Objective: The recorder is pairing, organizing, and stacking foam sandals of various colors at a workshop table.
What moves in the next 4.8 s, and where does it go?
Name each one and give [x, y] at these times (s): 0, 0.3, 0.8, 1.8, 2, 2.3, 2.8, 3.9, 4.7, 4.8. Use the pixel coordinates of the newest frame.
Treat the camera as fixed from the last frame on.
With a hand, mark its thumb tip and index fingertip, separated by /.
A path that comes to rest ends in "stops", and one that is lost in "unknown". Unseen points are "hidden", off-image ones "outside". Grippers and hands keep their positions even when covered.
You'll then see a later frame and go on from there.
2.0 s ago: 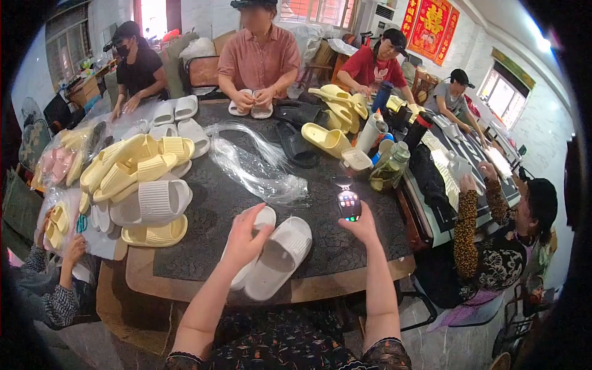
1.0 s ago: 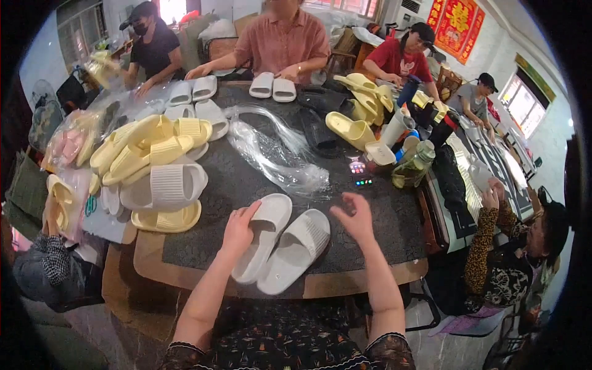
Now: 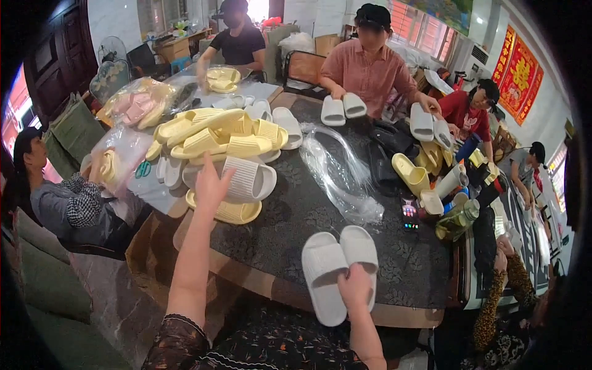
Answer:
light grey foam sandal: [325, 277] [404, 281] [423, 275] stops
light grey foam sandal: [361, 261] [435, 275] [443, 271] [444, 276] stops
light grey foam sandal: [233, 179] [240, 194] [312, 262] [353, 290] [343, 294] [333, 288] [337, 292] [336, 287] stops
light grey foam sandal: hidden [246, 171] [246, 171] [327, 244] [314, 262] [309, 266] [305, 277] stops
left hand: [231, 171]/[205, 154] [252, 182]/[238, 157] [326, 281]/[334, 258] [330, 264]/[329, 252] [315, 281]/[316, 266] [309, 296]/[311, 271] [315, 245]/[322, 230] [327, 243]/[331, 232] stops
right hand: [341, 275]/[351, 273] [420, 279]/[425, 282] [423, 277]/[444, 267] [364, 291]/[363, 260] [350, 293]/[348, 263] [323, 283]/[334, 251] [330, 242]/[329, 235] [339, 241]/[340, 241] stops

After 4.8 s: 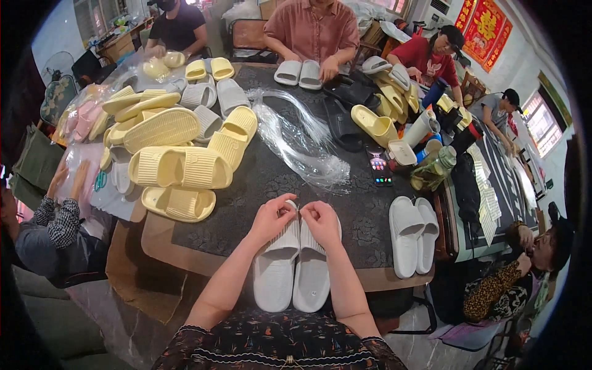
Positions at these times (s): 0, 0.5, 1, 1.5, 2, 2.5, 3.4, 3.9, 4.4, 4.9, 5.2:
light grey foam sandal: [314, 258] [314, 257] [321, 252] [417, 232] [428, 233] stops
light grey foam sandal: [277, 257] [273, 254] [277, 252] [386, 231] [404, 230] stops
yellow foam sandal: [158, 167] [158, 167] [155, 166] [260, 227] [257, 227] [263, 243] [264, 253] [274, 248] stops
yellow foam sandal: [203, 168] [203, 168] [202, 167] [286, 188] [300, 226] [321, 230] [313, 242] stops
left hand: [293, 213]/[294, 197] [251, 193]/[241, 179] [205, 163]/[175, 158] [258, 244]/[266, 235] [272, 239]/[267, 214] [254, 230]/[257, 210] [268, 242]/[282, 231] [280, 237]/[288, 221] [260, 212]/[260, 206] [266, 214]/[267, 213] [256, 209]/[254, 208]
right hand: [302, 212]/[307, 211] [308, 257]/[316, 255] [296, 253]/[308, 260] [403, 227]/[409, 234] [357, 225]/[374, 210] [331, 230]/[342, 206] [339, 232]/[333, 226] [436, 293]/[434, 302] [277, 256]/[285, 266] [273, 239]/[274, 247] [288, 247]/[287, 254]

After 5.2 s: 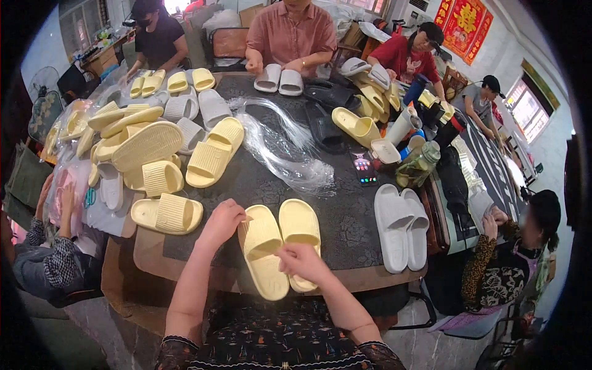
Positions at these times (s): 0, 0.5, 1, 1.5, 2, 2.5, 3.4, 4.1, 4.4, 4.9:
yellow foam sandal: [301, 240] [301, 240] [301, 240] [301, 240] [302, 252] stops
left hand: [243, 217]/[242, 216] [246, 206]/[245, 208] [259, 203]/[258, 204] [286, 204]/[281, 203] [299, 221]/[294, 221] [294, 217]/[293, 214] [280, 201]/[283, 201] [282, 203]/[283, 202] stops
right hand: [278, 252]/[277, 259] [354, 233]/[352, 234] [364, 236]/[361, 238] [303, 250]/[303, 256] [292, 246]/[291, 241] [298, 254]/[295, 248] [293, 209]/[292, 207] stops

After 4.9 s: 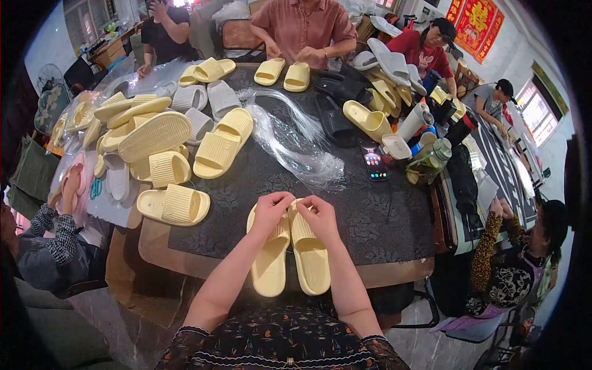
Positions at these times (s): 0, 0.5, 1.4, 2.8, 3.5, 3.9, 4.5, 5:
yellow foam sandal: [269, 249] [269, 249] [258, 253] [497, 229] stops
yellow foam sandal: [311, 248] [311, 248] [305, 243] [507, 222] stops
yellow foam sandal: [173, 205] [173, 205] [170, 208] [293, 271] [325, 237] [323, 240] [319, 241] [319, 241]
yellow foam sandal: hidden hidden hidden [279, 236] [280, 249] [272, 243] stops
left hand: [291, 198]/[293, 199] [294, 202]/[294, 201] [161, 181]/[154, 182] [265, 227]/[276, 208] [267, 250]/[257, 218] [262, 242]/[251, 212] [293, 239]/[294, 235] [282, 221]/[281, 210]
right hand: [299, 206]/[300, 206] [299, 207]/[302, 208] [281, 252]/[297, 248] [305, 260]/[309, 233] [289, 258]/[313, 239] [316, 249]/[318, 243] [300, 236]/[300, 235] [315, 235]/[318, 230]

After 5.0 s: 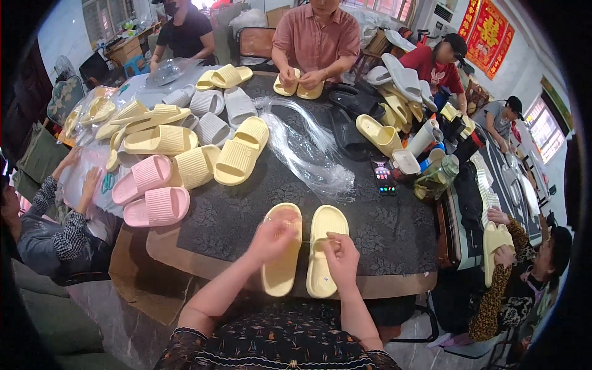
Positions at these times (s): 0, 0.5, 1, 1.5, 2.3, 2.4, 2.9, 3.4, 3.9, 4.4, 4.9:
yellow foam sandal: [327, 252] [329, 251] [397, 250] [423, 245] stops
yellow foam sandal: [281, 252] [291, 249] [375, 247] [406, 238] stops
yellow foam sandal: [237, 160] [241, 159] [246, 208] [274, 231] [274, 236] [256, 229] [278, 253] stops
yellow foam sandal: [252, 135] [255, 135] [286, 220] [286, 273] [313, 251] stops
left hand: [292, 229]/[293, 218] [225, 158]/[228, 152] [226, 189]/[228, 194] [286, 230]/[270, 214] [269, 223]/[250, 214] [249, 215]/[230, 205] [281, 241]/[281, 222] [283, 238]/[286, 224] [283, 239]/[285, 224] [290, 242]/[290, 222] [296, 263]/[296, 258]
right hand: [324, 244]/[327, 240] [297, 248]/[314, 252] [379, 246]/[385, 253] [368, 242]/[378, 230] [296, 257]/[302, 251] [313, 253]/[316, 247] [317, 249]/[315, 241] [339, 204]/[343, 203] [385, 209]/[381, 208] [465, 271]/[453, 274] [303, 259]/[304, 243]

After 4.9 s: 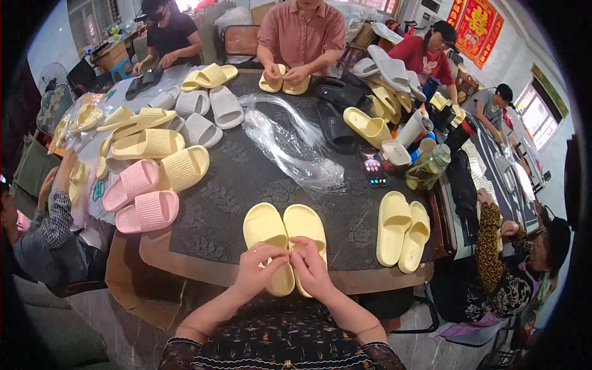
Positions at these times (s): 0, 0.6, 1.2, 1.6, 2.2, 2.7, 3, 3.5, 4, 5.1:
left hand: [287, 259]/[287, 254] [250, 216]/[247, 212] [245, 212]/[245, 215] [267, 214]/[259, 215] [270, 205]/[271, 202] [273, 206]/[274, 204] [291, 203]/[292, 201] [308, 216]/[307, 214] [297, 201]/[298, 201] [290, 202]/[293, 198]
right hand: [293, 255]/[294, 239] [285, 265]/[292, 268] [304, 286]/[309, 289] [271, 247]/[279, 253] [357, 248]/[356, 251] [375, 239]/[371, 239] [304, 249]/[307, 253] [304, 237]/[301, 232] [311, 242]/[314, 238] [297, 206]/[296, 205]

